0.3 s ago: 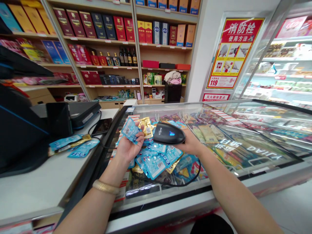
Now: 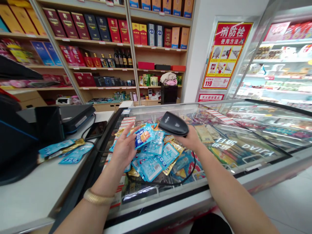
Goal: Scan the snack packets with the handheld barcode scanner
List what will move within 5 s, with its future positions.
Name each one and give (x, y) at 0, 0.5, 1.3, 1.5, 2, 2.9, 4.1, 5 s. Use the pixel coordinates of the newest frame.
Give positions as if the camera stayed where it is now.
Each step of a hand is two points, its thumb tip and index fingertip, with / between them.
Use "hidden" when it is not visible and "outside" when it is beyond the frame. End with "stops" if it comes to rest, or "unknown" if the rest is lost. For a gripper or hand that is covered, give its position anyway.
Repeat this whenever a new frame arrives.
black handheld barcode scanner: (174, 124) (173, 124) (171, 127) (170, 128) (171, 125) (165, 134) (169, 129) (168, 129)
blue snack packet with orange picture: (145, 136) (159, 174) stops
blue snack packet: (56, 148) (56, 148) (61, 148) (62, 148) (100, 123) (129, 132) (137, 129) (127, 128)
gold snack packet: (71, 147) (71, 147) (71, 147) (71, 147) (71, 147) (71, 147) (71, 147) (56, 155)
right hand: (171, 135)/(170, 131) (172, 135)/(170, 130) (172, 136)/(171, 133) (171, 137)/(171, 134) (171, 135)/(170, 131) (169, 142)/(168, 140) (171, 139)/(170, 135) (170, 139)/(168, 134)

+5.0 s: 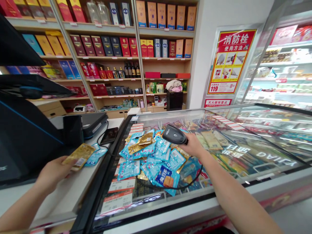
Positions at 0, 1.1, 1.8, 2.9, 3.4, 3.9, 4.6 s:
black handheld barcode scanner: (175, 135) (170, 141) (170, 141) (173, 138) (173, 137) (171, 140) (169, 143)
gold snack packet: (79, 157) (146, 130) (145, 130) (135, 149) stops
blue snack packet: (96, 148) (96, 148) (96, 148) (86, 152) (111, 144) (141, 134) (139, 137)
left hand: (81, 153)/(71, 156) (141, 135)/(143, 136) (141, 135)/(143, 136) (90, 149)/(81, 147) unknown
right hand: (177, 144)/(175, 140) (176, 150)/(174, 146) (176, 149)/(174, 147) (175, 147)/(172, 140) (175, 146)/(173, 141) (176, 148)/(174, 145) (174, 151)/(171, 146)

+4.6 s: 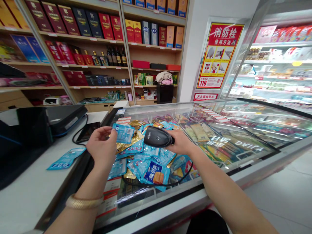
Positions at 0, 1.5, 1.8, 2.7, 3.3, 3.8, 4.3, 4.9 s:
black handheld barcode scanner: (158, 138) (166, 127) (166, 129) (165, 129) (161, 133) (161, 134) (161, 133) (168, 124)
blue snack packet: (123, 133) (138, 143) stops
blue snack packet: (66, 160) (66, 160) (69, 158) (101, 129) (123, 130) (124, 130) (125, 131) (132, 143)
left hand: (115, 129)/(111, 128) (106, 131)/(101, 122) (66, 153)/(53, 153) (99, 130)/(90, 130) (121, 130)/(115, 129) (123, 130)/(117, 129) (123, 130)/(118, 130) (124, 134)/(123, 125)
right hand: (164, 146)/(161, 142) (168, 136)/(168, 133) (169, 137)/(167, 134) (168, 138)/(165, 134) (166, 142)/(165, 139) (166, 143)/(165, 140) (166, 142)/(165, 139) (170, 133)/(170, 131)

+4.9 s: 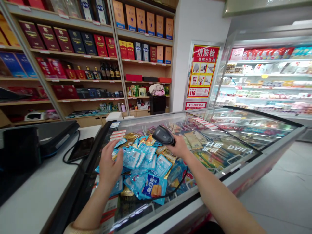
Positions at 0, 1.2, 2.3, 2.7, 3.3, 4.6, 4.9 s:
black handheld barcode scanner: (163, 136) (167, 145) (166, 151) (156, 160) (157, 159) (160, 156) (160, 157)
gold snack packet: (117, 163) (117, 163) (117, 163) (117, 163) (117, 163) (117, 163) (119, 175)
blue snack packet: (130, 158) (140, 154) (130, 159) (123, 154) (124, 153) (11, 196) (11, 196)
left hand: (122, 149)/(120, 140) (141, 159)/(134, 145) (129, 158)/(125, 156) (122, 152)/(118, 150) (122, 153)/(118, 149) (67, 187)/(64, 173) (113, 184)/(109, 174)
right hand: (166, 144)/(166, 142) (170, 153)/(170, 146) (167, 158)/(166, 151) (162, 168)/(159, 159) (162, 167)/(159, 158) (165, 163)/(162, 155) (165, 162)/(161, 154)

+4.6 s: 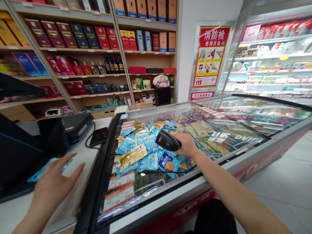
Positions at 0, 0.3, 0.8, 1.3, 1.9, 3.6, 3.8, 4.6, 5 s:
gold snack packet: (132, 157) (132, 156) (135, 138) (144, 135) (145, 136) hidden (71, 162) stops
blue snack packet: (151, 143) (151, 143) (151, 143) (151, 143) (151, 143) (151, 143) (151, 143) (150, 143) (143, 137)
left hand: (92, 164)/(88, 154) (128, 163)/(124, 156) (135, 146)/(128, 147) (146, 145)/(140, 146) (146, 145)/(139, 147) unknown

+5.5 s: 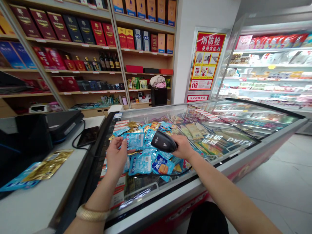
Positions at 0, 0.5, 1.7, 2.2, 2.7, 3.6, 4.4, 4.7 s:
blue snack packet: (134, 141) (134, 141) (132, 140) (53, 156) (18, 172) (22, 171) stops
blue snack packet: (126, 165) (126, 165) (126, 165) (126, 165) (126, 165) (113, 172) (129, 143) (130, 143)
left hand: (129, 139)/(124, 140) (129, 139)/(125, 140) (126, 139)/(122, 140) (51, 159)/(33, 164) (34, 159)/(31, 165) (117, 171)/(110, 161) (126, 142)/(122, 138) (127, 143)/(122, 138)

